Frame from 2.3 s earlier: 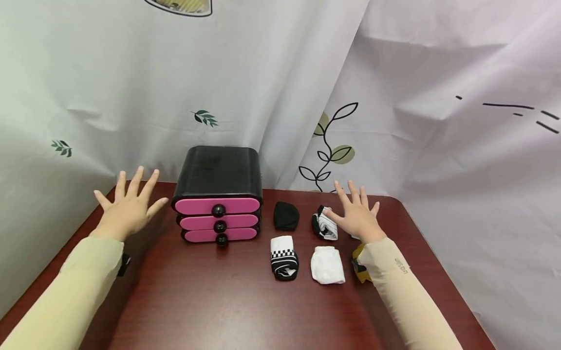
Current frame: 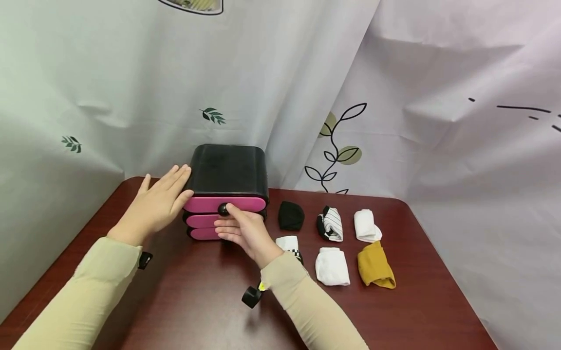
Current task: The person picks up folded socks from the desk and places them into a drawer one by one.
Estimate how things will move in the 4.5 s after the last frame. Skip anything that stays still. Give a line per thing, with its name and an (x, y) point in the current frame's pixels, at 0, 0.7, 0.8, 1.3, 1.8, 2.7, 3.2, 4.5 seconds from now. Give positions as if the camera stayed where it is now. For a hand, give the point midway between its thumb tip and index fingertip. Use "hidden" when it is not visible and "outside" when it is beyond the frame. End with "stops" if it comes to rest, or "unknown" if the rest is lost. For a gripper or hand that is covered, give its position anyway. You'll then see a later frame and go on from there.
pink drawer with black knob: (224, 204) (223, 212) (223, 214) (222, 221) (219, 227) (218, 237) stops
right hand: (214, 212) (215, 226) (215, 229) (215, 245) (209, 262) (208, 294) (225, 297) (291, 204)

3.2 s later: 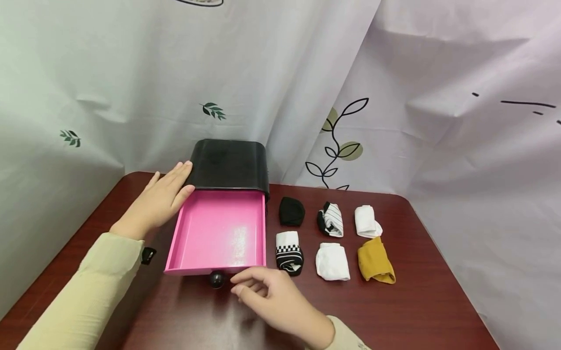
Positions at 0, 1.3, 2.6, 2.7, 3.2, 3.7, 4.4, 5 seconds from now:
folded black sock: (292, 212) (292, 212) (290, 213) (290, 213) (290, 214) (292, 212) (290, 204) (281, 200)
right hand: (226, 292) (292, 200) (291, 215) (291, 215) (290, 213) (291, 211) (290, 203) (281, 197)

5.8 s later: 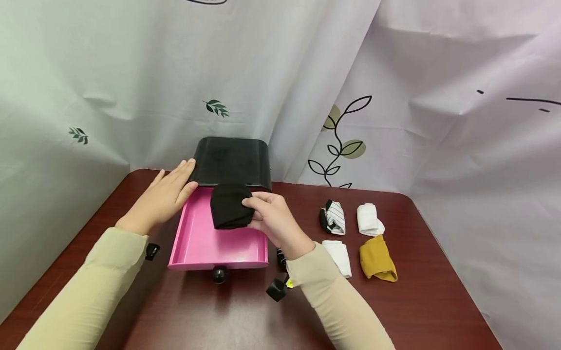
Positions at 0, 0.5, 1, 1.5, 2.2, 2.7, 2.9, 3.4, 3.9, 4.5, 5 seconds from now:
folded black sock: (231, 206) (214, 219) (206, 237) stops
black and white checkered sock: (281, 259) (281, 259) (281, 259) (281, 259) (281, 259) (281, 259) (281, 259) (281, 259) (293, 243) stops
right hand: (235, 202) (218, 213) (210, 227) (209, 228) (243, 213) (277, 210) (285, 215) (292, 229) (291, 245) stops

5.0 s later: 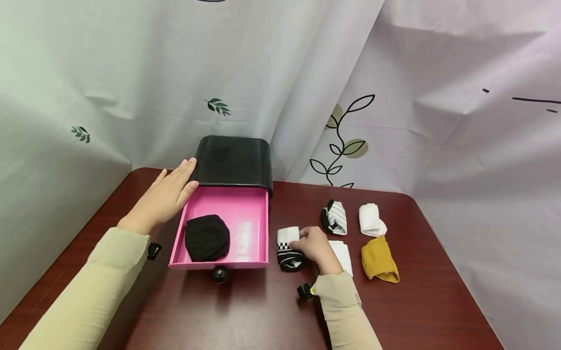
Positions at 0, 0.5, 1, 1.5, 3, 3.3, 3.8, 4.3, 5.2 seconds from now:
black and white checkered sock: (290, 249) (290, 241) (291, 228) (291, 215) (247, 213) (247, 216) stops
right hand: (290, 246) (292, 236) (294, 223) (299, 209) (253, 202) (250, 204) (252, 207) (254, 208) (240, 257)

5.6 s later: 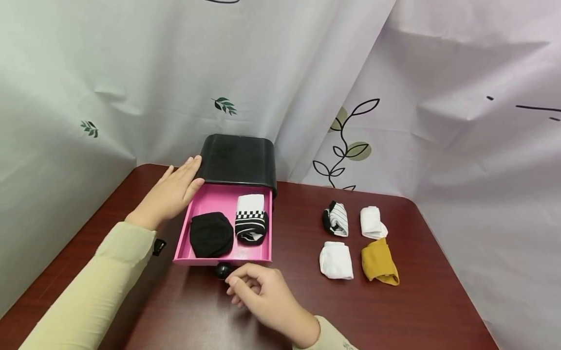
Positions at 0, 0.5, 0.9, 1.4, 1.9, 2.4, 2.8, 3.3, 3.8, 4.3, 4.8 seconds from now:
pink drawer with black knob: (226, 226) (227, 226) (226, 225) (229, 220) (230, 213) (232, 207) (232, 204) (233, 196) stops
right hand: (222, 288) (211, 284) (210, 282) (215, 265) (217, 246) (219, 228) (221, 217) (221, 208) (221, 206) (225, 217) (225, 222)

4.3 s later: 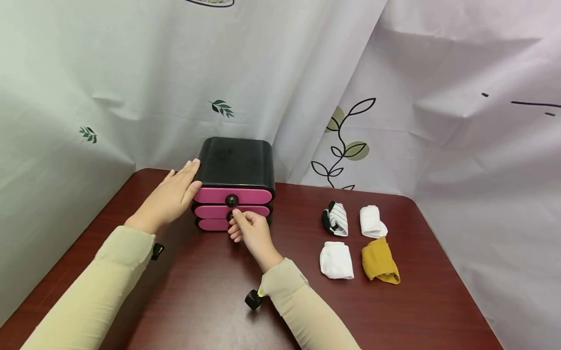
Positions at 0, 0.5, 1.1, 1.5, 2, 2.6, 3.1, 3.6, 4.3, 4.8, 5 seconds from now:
pink drawer with black knob: (231, 212) (232, 211) (232, 210) (231, 214) (231, 221) (229, 229) (228, 238) (227, 244) stops
right hand: (225, 218) (225, 223) (224, 219) (224, 224) (222, 242) (221, 262) (218, 287) (216, 300) (229, 302) (278, 252) (297, 234)

